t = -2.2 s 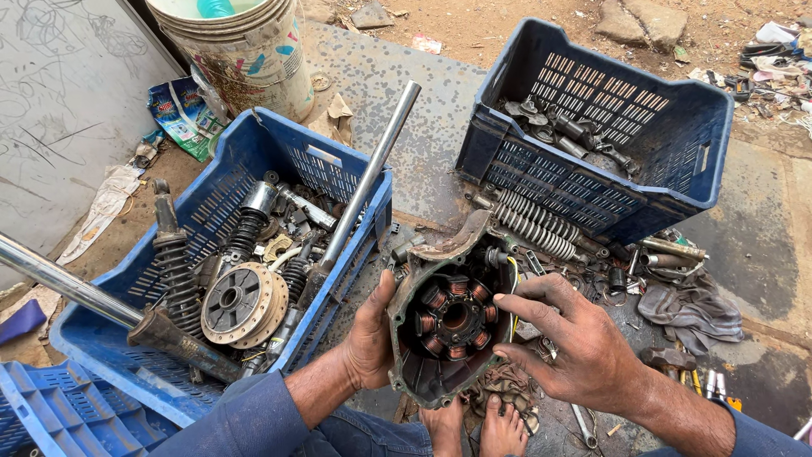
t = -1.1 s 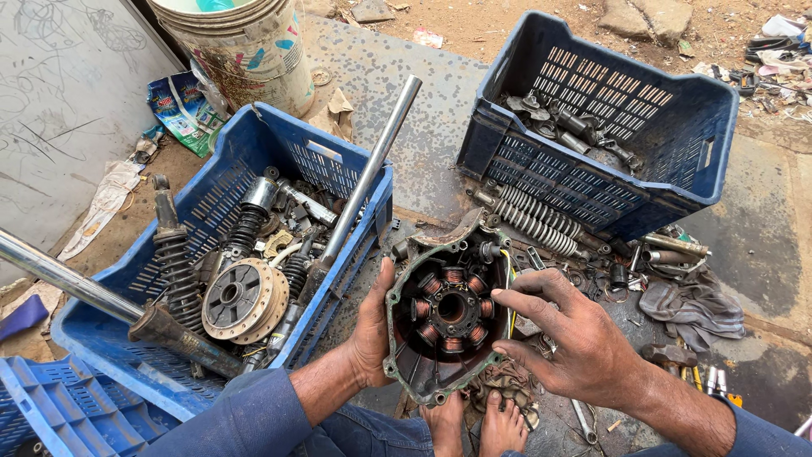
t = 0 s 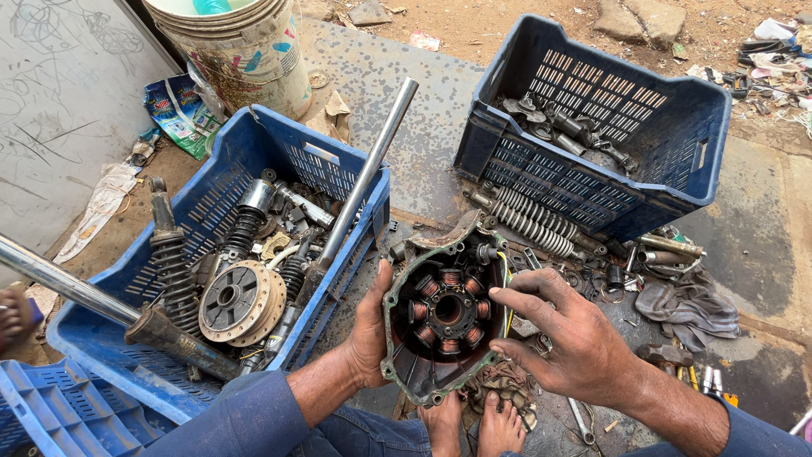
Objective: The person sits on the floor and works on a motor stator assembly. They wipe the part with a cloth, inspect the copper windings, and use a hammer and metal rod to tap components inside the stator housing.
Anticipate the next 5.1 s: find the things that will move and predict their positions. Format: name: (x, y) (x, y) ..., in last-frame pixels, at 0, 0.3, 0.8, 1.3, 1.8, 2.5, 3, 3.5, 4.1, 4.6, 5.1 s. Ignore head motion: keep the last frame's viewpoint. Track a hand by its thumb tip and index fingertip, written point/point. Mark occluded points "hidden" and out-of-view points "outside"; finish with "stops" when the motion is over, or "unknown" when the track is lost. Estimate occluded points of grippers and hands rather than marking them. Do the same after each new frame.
stator housing with copper windings: (447, 312) (446, 315) (446, 319) (459, 327) (460, 334) (463, 350) (466, 353) (461, 350) (458, 351) (458, 343) (466, 336)
left hand: (382, 263)/(451, 283) (382, 264)/(450, 281) (382, 268)/(445, 284) (408, 292)/(460, 295) (416, 317)/(471, 302) (419, 319)/(477, 304) (421, 329)/(479, 311) (411, 313)/(472, 310) (405, 320)/(463, 327) (407, 315)/(460, 323) (451, 362)/(466, 294)
right hand: (495, 351)/(494, 290) (500, 330)/(509, 283) (515, 297)/(528, 277) (520, 290)/(523, 283) (542, 279)/(545, 281) (566, 299)/(534, 275) (564, 302)/(531, 284) (564, 303)/(532, 277) (556, 308)/(526, 280) (546, 292)/(533, 262) (546, 286)/(532, 266)

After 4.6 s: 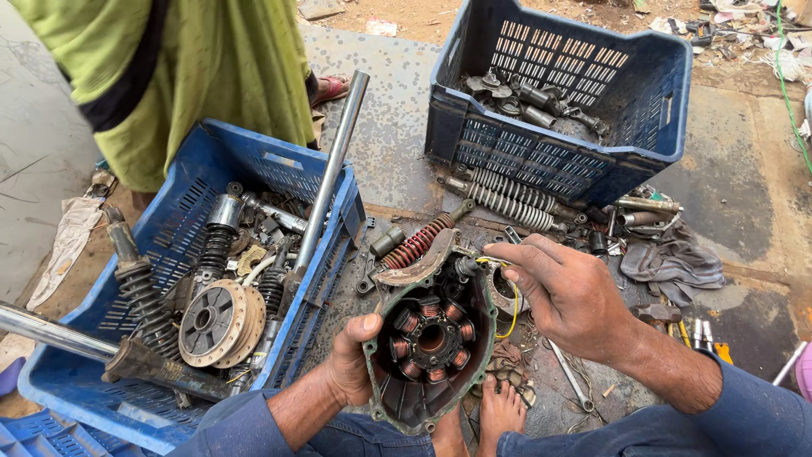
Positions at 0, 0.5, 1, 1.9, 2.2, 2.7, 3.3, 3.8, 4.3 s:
stator housing with copper windings: (429, 338) (434, 331) (434, 308) (407, 284) (411, 287) (417, 285) (417, 246) (420, 222) (420, 223)
left hand: (374, 317)/(435, 315) (417, 361)/(434, 286) (438, 365)/(412, 272) (423, 343)/(419, 291) (425, 346)/(420, 296) (429, 331)/(449, 317) (373, 285)/(313, 259) (383, 294)/(322, 222) (405, 325)/(319, 219)
right hand: (507, 275)/(490, 246) (505, 269)/(490, 250) (484, 301)/(480, 261) (492, 306)/(484, 245) (484, 305)/(481, 242) (469, 321)/(477, 259) (480, 289)/(471, 236) (480, 276)/(476, 231) (474, 275)/(478, 225)

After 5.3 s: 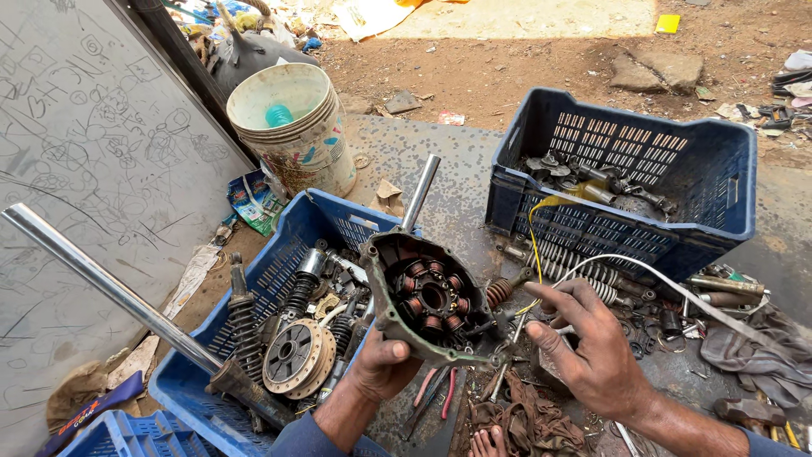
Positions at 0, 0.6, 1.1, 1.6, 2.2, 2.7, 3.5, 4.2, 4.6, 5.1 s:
stator housing with copper windings: (431, 300) (418, 302) (436, 308) (433, 309) (400, 293) (319, 266) (292, 260) (245, 276) (294, 264) (388, 280)
left hand: (407, 342)/(425, 294) (355, 303)/(416, 286) (389, 338)/(440, 306) (408, 337)/(437, 303) (381, 323)/(399, 275) (295, 283)/(300, 261) (259, 261)/(280, 238) (205, 289)/(230, 265) (263, 268)/(281, 256) (343, 296)/(373, 268)
right hand: (530, 330)/(527, 292) (506, 374)/(508, 340) (477, 379)/(491, 352) (485, 380)/(497, 359) (494, 371)/(503, 356) (520, 366)/(525, 351) (564, 369)/(575, 355) (591, 436)/(571, 422) (578, 337)/(573, 295) (545, 345)/(544, 306)

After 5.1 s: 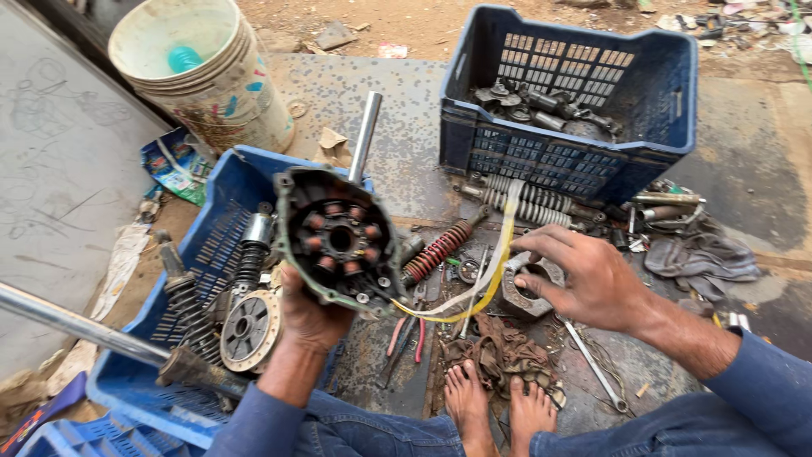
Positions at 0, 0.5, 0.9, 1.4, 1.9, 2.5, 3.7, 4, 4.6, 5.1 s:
stator housing with copper windings: (340, 241) (374, 247) (383, 257) (378, 259) (385, 261) (388, 264) (418, 281) (490, 311) (532, 289) (531, 285)
hexagonal metal block: (530, 284) (530, 284) (530, 284) (530, 284) (530, 284) (530, 284) (530, 284) (549, 264) hidden hidden
left hand: (288, 268)/(322, 228) (339, 277)/(376, 229) (342, 280)/(388, 239) (330, 278)/(380, 238) (337, 282)/(391, 246) (346, 286)/(397, 249) (400, 263)/(414, 264) (479, 273)/(488, 287) (520, 263)/(507, 264) (502, 335)/(489, 315)
right hand: (516, 286)/(513, 246) (449, 331)/(452, 329) (470, 301)/(470, 312) (470, 309)/(469, 313) (464, 331)/(465, 321) (463, 344)/(465, 329) (546, 248)/(546, 247) (560, 284)/(556, 280) (571, 274)/(572, 278) (572, 300)/(576, 288)

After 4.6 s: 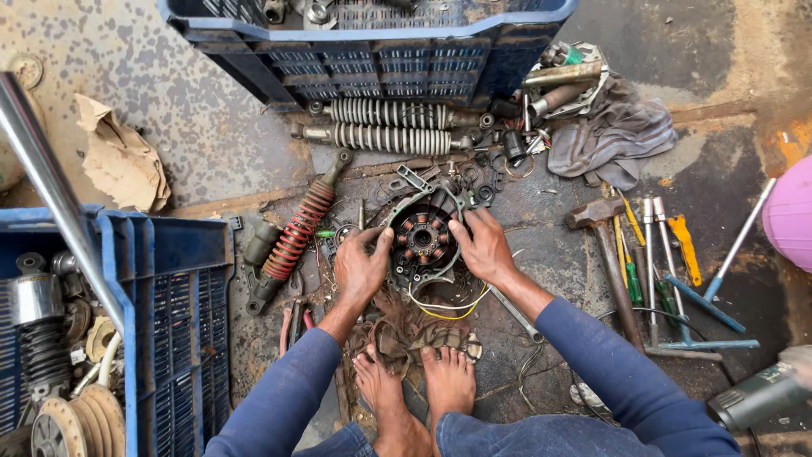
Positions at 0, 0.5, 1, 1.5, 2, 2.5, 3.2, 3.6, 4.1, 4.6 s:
dirty brown rag: (412, 330) (412, 330) (410, 322) (408, 324) (409, 324) (431, 337) stops
left hand: (390, 230)/(380, 229) (395, 318)/(378, 296) (394, 333)/(387, 328) (380, 335)/(380, 325) (379, 320)/(367, 323) (331, 328)/(324, 317) (324, 330)/(317, 316) (310, 327)/(303, 311) (317, 341)/(310, 323) (357, 295)/(343, 279)
right hand: (454, 221)/(459, 219) (456, 265)/(460, 244) (438, 344)/(426, 323) (436, 338)/(441, 325) (444, 333)/(460, 328) (498, 328)/(503, 317) (799, 344)/(811, 326) (702, 394)/(725, 351) (642, 451)/(646, 397) (608, 345)/(606, 312)

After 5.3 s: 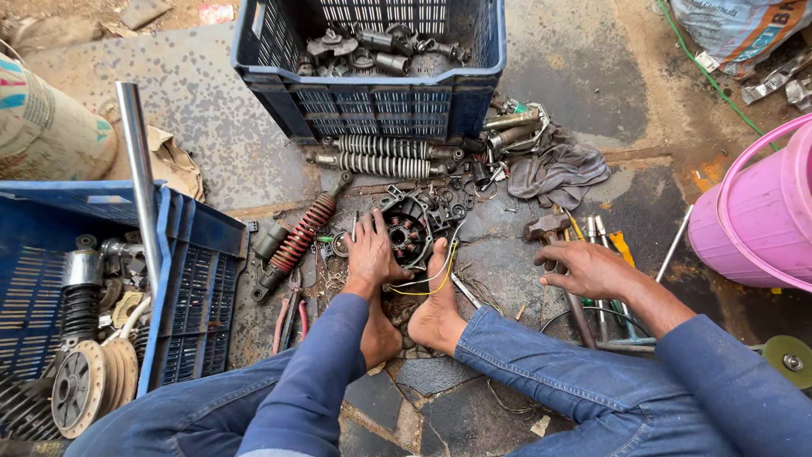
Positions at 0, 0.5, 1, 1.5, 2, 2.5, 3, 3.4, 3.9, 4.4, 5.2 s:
metal chisel rod: (279, 325) (279, 325) (279, 325) (279, 325) (273, 324) (281, 303) (330, 165) (363, 177) (362, 179) (359, 178) (373, 179)
left hand: (410, 280)/(373, 208) (403, 292)/(379, 212) (389, 244)/(357, 203) (281, 248)/(269, 237) (285, 307)/(269, 302) (298, 290)/(286, 278) (346, 176)/(334, 169) (377, 185)/(364, 170) (377, 185)/(363, 177) (374, 184)/(362, 172) (390, 182)/(391, 189)
right hand: (543, 281)/(540, 261) (544, 278)/(542, 257) (549, 276)/(547, 256) (551, 272)/(552, 250) (554, 269)/(556, 247) (535, 270)/(536, 248) (423, 247)/(421, 223) (413, 254)/(417, 239) (411, 254)/(415, 238) (411, 255)/(415, 238) (412, 248)/(415, 228)

